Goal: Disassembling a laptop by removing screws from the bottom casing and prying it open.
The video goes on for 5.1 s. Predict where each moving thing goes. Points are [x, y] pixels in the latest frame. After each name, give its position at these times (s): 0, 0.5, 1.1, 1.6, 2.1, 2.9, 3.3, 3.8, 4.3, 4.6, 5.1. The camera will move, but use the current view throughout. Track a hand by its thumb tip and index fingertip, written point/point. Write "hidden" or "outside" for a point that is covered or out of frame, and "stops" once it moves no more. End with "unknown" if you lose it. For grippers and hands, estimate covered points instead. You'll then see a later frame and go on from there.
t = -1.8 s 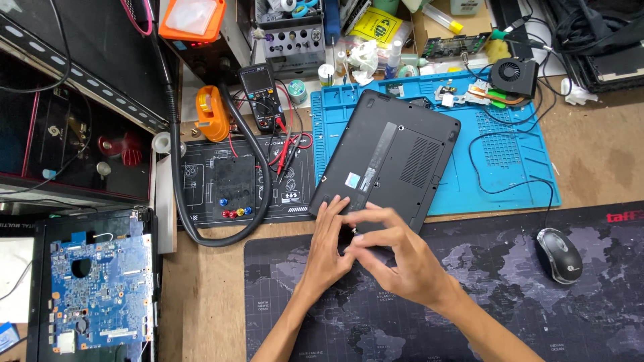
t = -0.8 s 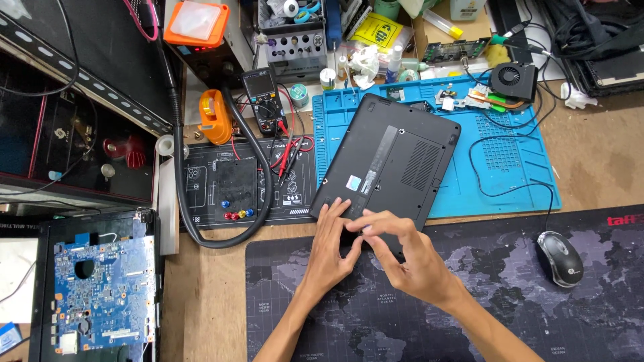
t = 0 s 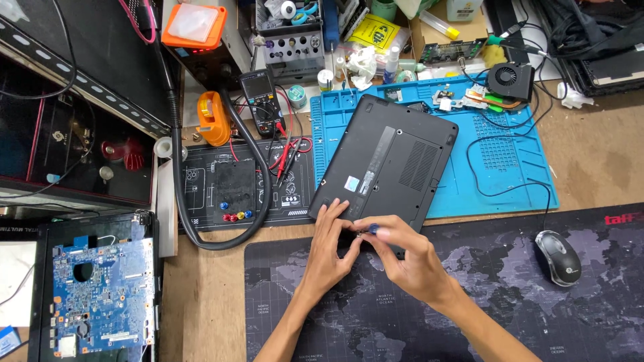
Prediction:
blue precision screwdriver: [369, 230] [402, 216] [424, 202] [426, 176] [429, 175] [436, 175] [490, 182] [496, 119] [494, 110] [495, 108] [495, 116]
left hand: [359, 237]/[355, 230] [363, 237]/[358, 230] [342, 225]/[347, 232] [329, 142]/[330, 146] [332, 101]/[329, 104] [334, 113]/[336, 101] [398, 171]/[394, 146] [426, 183]/[428, 156] [426, 184]/[429, 157] [388, 167]/[379, 145] [356, 125]/[341, 136]
right hand: [370, 244]/[379, 232] [411, 223]/[412, 217] [428, 202]/[426, 195] [433, 202]/[428, 209] [436, 200]/[429, 205] [444, 198]/[435, 197] [493, 180]/[498, 173] [496, 121]/[524, 105] [474, 112]/[513, 98] [483, 105]/[511, 98] [487, 108]/[520, 102]

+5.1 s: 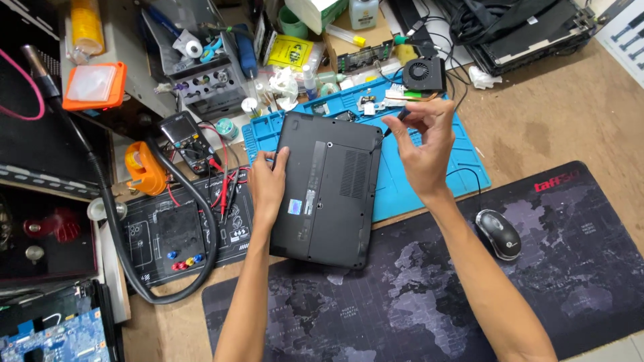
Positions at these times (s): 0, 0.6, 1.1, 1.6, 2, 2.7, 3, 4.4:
black laptop: [325, 190] [316, 238] stops
blue precision screwdriver: [394, 123] [324, 154] [299, 152] [304, 156] [301, 155] [302, 152] [303, 148] [362, 158]
left hand: [285, 149]/[277, 160] [260, 231]/[254, 245] [258, 231]/[256, 249] [259, 227]/[252, 253] [305, 188]/[297, 177] [312, 180]/[313, 173] [312, 179]/[312, 172] [267, 123]/[263, 125]
right hand: [386, 116]/[412, 106] [319, 147]/[339, 133] [293, 152]/[294, 139] [302, 146]/[311, 138] [301, 146]/[303, 138] [303, 150]/[303, 138] [302, 154]/[302, 134] [370, 136]/[390, 123]

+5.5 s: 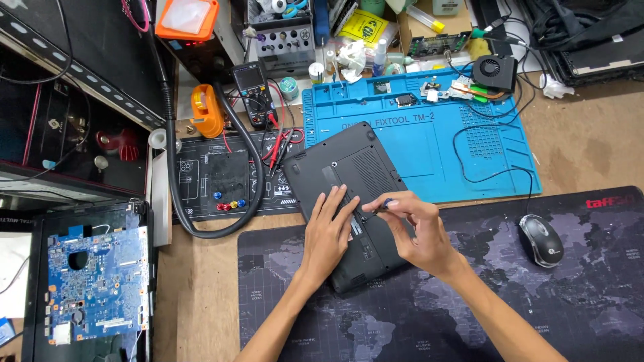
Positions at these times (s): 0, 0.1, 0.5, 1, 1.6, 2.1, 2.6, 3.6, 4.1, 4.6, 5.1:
left hand: [348, 215]/[360, 197] [349, 215]/[360, 198] [309, 207]/[326, 201] [288, 172]/[294, 174] [292, 176]/[290, 149] [342, 173]/[351, 151] [348, 185]/[346, 197] [367, 223]/[363, 220] stops
right hand: [379, 213]/[390, 201] [380, 210]/[390, 201] [376, 215]/[394, 207] [368, 217]/[386, 212] [371, 212]/[374, 204] [365, 216]/[383, 212] [370, 208]/[377, 199] [366, 218]/[374, 207] [370, 211]/[372, 204] [373, 214]/[380, 205] [375, 209]/[379, 192]

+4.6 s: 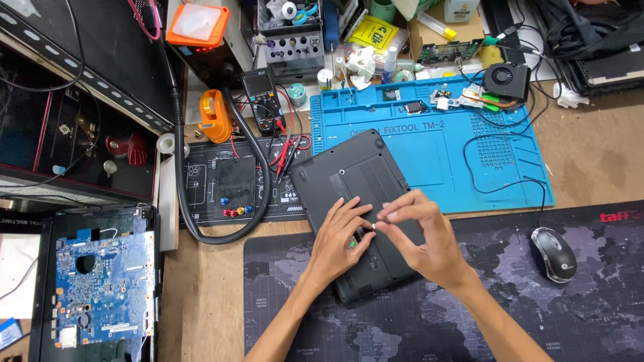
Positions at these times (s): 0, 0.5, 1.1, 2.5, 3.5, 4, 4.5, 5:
blue precision screwdriver: [378, 221] [379, 212] [390, 207] [392, 210] [394, 215] [410, 190] [403, 193] [403, 191]
left hand: [375, 232]/[370, 230] [376, 234]/[369, 226] [371, 227]/[367, 227] [359, 227]/[369, 220] [367, 228]/[368, 226] [355, 203]/[355, 201] [334, 100]/[330, 99] [322, 151]/[327, 148]
right hand: [382, 226]/[390, 218] [384, 220]/[389, 205] [397, 210]/[389, 214] [395, 212]/[391, 216] [396, 219]/[392, 224] [431, 174]/[441, 167] [419, 181]/[428, 174] [421, 179]/[449, 162]

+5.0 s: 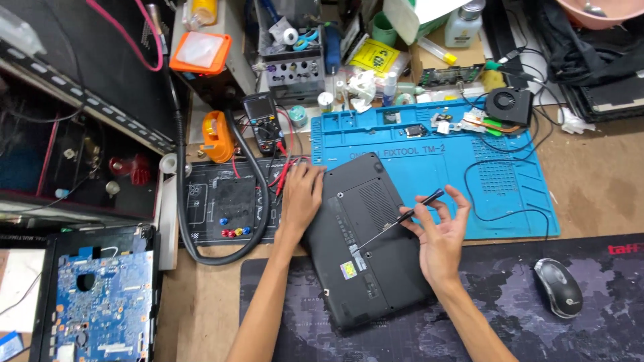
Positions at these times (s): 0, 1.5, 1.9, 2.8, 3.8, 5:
blue precision screwdriver: [401, 218] [256, 73] hidden hidden hidden hidden
black flat pry tool: hidden hidden hidden [391, 153] [442, 187] [443, 189]
left hand: [321, 174]/[326, 171] [303, 186]/[310, 178] [303, 186]/[310, 178] [307, 185]/[315, 177] [367, 179]/[360, 160] [386, 176]/[368, 155]
right hand: [420, 207]/[448, 190] [283, 95]/[253, 74] [277, 82]/[273, 82] [402, 135]/[400, 129] [449, 181]/[436, 186] [451, 180]/[438, 184]

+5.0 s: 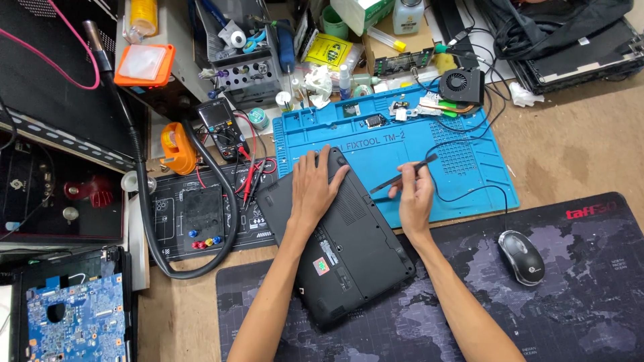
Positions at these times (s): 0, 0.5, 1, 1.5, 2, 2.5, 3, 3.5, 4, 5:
black flat pry tool: [404, 174] [410, 168] [411, 163] [404, 169] [408, 168] [409, 167] [390, 154] [364, 148] stops
left hand: [348, 168]/[329, 149] [345, 166]/[317, 162] [277, 172]/[262, 180] [281, 205]/[254, 192] [316, 210]/[299, 187] [352, 189]/[346, 172] [350, 190]/[344, 174] [350, 191]/[344, 173] [359, 195]/[343, 173] [360, 195]/[343, 174]
right hand: [409, 164]/[398, 170] [420, 159]/[410, 164] [419, 157]/[412, 158] [403, 163]/[397, 165] [409, 163]/[406, 158] [400, 166]/[404, 157] [382, 164]/[380, 151] [363, 157]/[368, 124] [359, 157]/[355, 142] [362, 157]/[354, 149]

